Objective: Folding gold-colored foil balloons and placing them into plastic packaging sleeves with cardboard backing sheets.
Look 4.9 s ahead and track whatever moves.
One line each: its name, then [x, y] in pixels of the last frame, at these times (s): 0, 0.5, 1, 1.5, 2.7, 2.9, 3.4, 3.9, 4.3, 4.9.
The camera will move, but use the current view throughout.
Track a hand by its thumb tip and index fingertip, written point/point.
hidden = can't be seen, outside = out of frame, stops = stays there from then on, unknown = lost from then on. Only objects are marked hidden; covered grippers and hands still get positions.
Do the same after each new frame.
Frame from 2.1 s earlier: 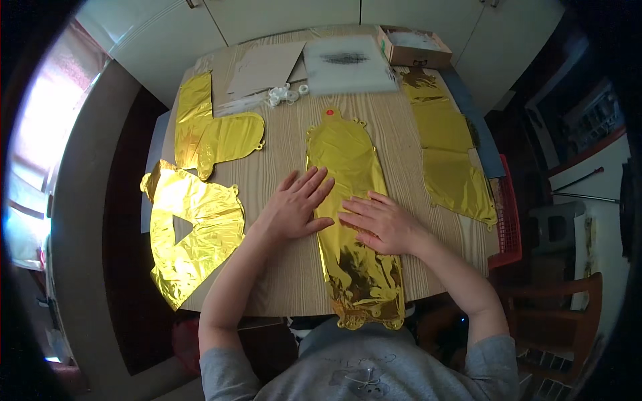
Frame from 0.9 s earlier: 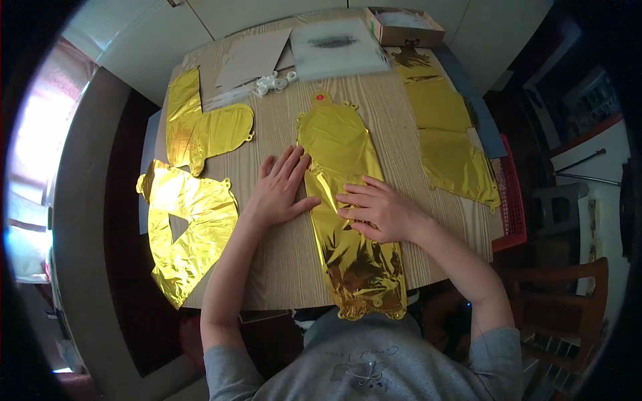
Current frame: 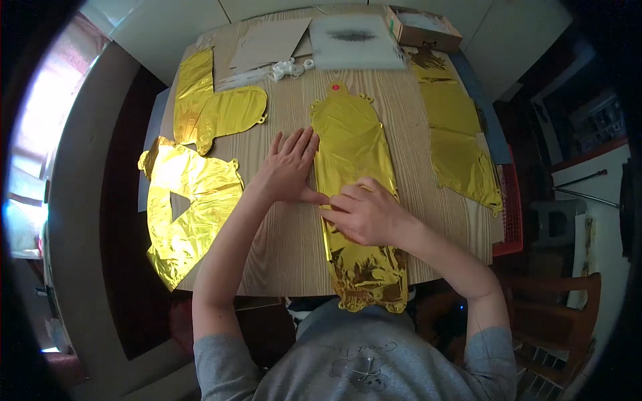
left hand: [324, 203]/[311, 132] [325, 204]/[312, 133] [322, 206]/[310, 131] [328, 188]/[309, 128] [325, 191]/[323, 156] [324, 193]/[324, 156] unknown
right hand: [341, 226]/[328, 214] [343, 232]/[330, 223] [353, 245]/[328, 241] [362, 256]/[329, 259] [356, 270]/[341, 251] [399, 307]/[402, 301] [397, 301]/[391, 311] [400, 300]/[396, 311] [415, 312]/[419, 312] [356, 217]/[340, 196]

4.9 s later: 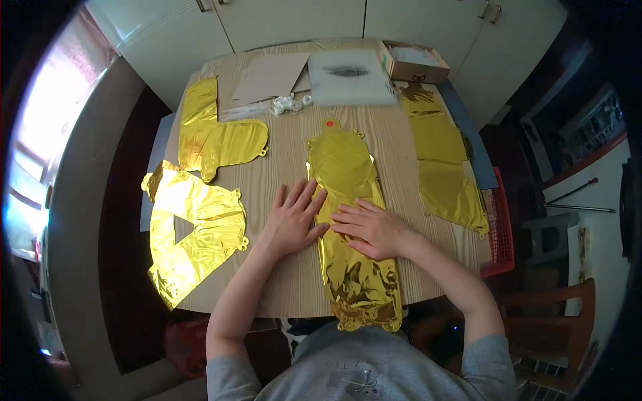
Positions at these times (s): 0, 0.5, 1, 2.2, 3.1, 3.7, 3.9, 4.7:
left hand: [325, 225]/[321, 189] [324, 226]/[319, 188] [325, 219]/[310, 179] [318, 235]/[304, 167] [309, 196]/[299, 162] [324, 224]/[316, 186] [325, 222]/[311, 181] [323, 210]/[301, 162]
right hand: [350, 245]/[335, 225] [350, 246]/[333, 227] [348, 245]/[333, 229] [339, 255]/[326, 245] [343, 280]/[324, 280] [343, 283]/[324, 280] unknown

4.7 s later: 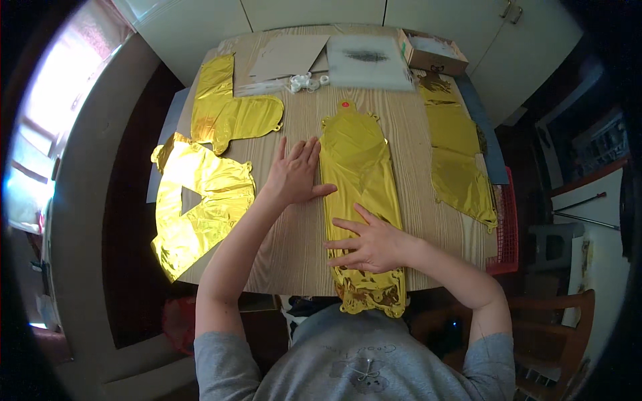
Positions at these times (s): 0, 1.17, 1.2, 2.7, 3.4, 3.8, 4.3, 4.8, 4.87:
left hand: [333, 188]/[314, 140] [328, 206]/[316, 164] [327, 201]/[315, 160] [337, 220]/[328, 173] unknown
right hand: [350, 268]/[330, 264] [351, 276]/[331, 267] [351, 276]/[331, 267] [381, 196]/[381, 167] [381, 199]/[379, 167] [399, 224]/[398, 201] [403, 308]/[390, 314] [395, 305]/[382, 310] [395, 306]/[382, 310]

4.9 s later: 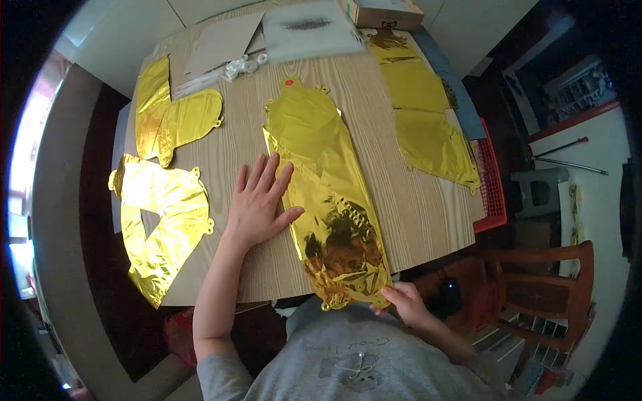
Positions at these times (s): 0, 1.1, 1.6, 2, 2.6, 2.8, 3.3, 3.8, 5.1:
long gold foil balloon: [327, 193] [324, 196] [336, 224] stops
cardboard backing sheet: [223, 42] [223, 42] [223, 42] [224, 42] [223, 44] [219, 46] outside [324, 145] [346, 118]
small white ribbon roll: hidden hidden hidden hidden hidden hidden [202, 94] [202, 94] [230, 80]
right hand: [382, 287]/[370, 293] [403, 283]/[394, 292] [411, 240]/[411, 241] [406, 242]/[408, 242] [405, 243]/[406, 243] [403, 246]/[404, 245] [405, 240]/[405, 238] [384, 149]/[381, 122] [400, 139]/[402, 119]

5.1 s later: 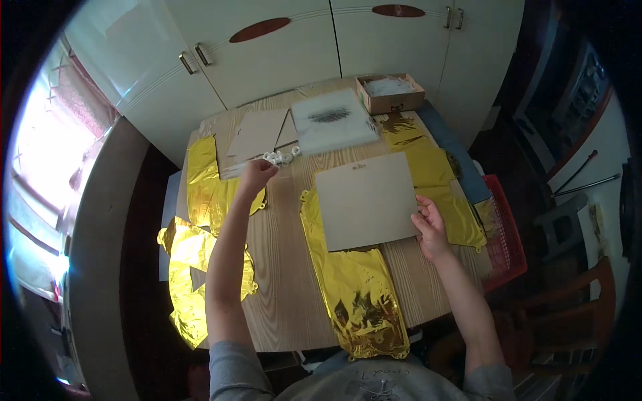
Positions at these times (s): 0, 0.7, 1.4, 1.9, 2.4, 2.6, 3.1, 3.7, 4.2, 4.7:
long gold foil balloon: [349, 269] [349, 269] [349, 269] [349, 269] [349, 269] [349, 269] [349, 269] [349, 269] [349, 269] [347, 285]
cardboard backing sheet: [367, 202] [372, 200] [347, 239] [347, 246] stops
left hand: [277, 167]/[272, 170] [279, 173]/[276, 165] [304, 258]/[296, 229] [328, 274]/[331, 251] [330, 279]/[335, 255] [331, 281]/[335, 255] unknown
right hand: [413, 215]/[414, 197] [416, 214]/[417, 196] [392, 238]/[392, 215] [390, 252]/[391, 234] [379, 268]/[380, 240] [378, 269]/[380, 240] [379, 268]/[380, 240] [379, 268]/[379, 240] [418, 338]/[391, 304] [391, 314]/[384, 308]

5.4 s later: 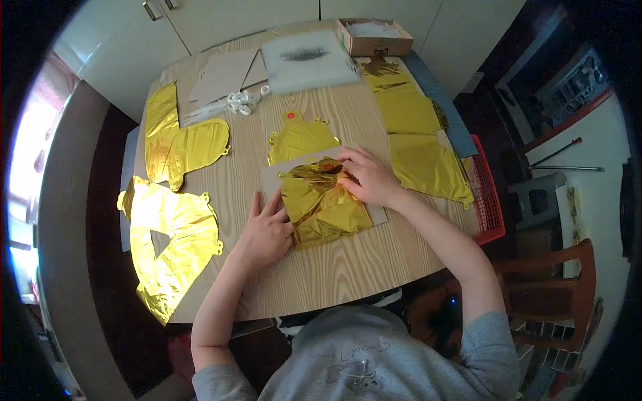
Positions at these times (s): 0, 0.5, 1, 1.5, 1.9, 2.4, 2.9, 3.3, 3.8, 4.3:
long gold foil balloon: [320, 193] [317, 221] [316, 218] stops
cardboard backing sheet: [321, 195] [320, 231] stops
left hand: [290, 234]/[290, 226] [277, 268]/[283, 248] [363, 313]/[359, 273] [365, 311]/[364, 265] [364, 311]/[356, 260] [360, 311]/[359, 263] [358, 309]/[359, 262] [357, 309]/[356, 265] [358, 310]/[359, 268] [356, 311]/[362, 262]
right hand: [341, 181]/[343, 168] [345, 218]/[347, 202] [343, 218]/[340, 183] [346, 217]/[343, 182] [367, 264]/[342, 197] [350, 227]/[345, 174] [341, 192]/[341, 167] [323, 264]/[308, 253] [314, 270]/[291, 253] [304, 237]/[281, 216]

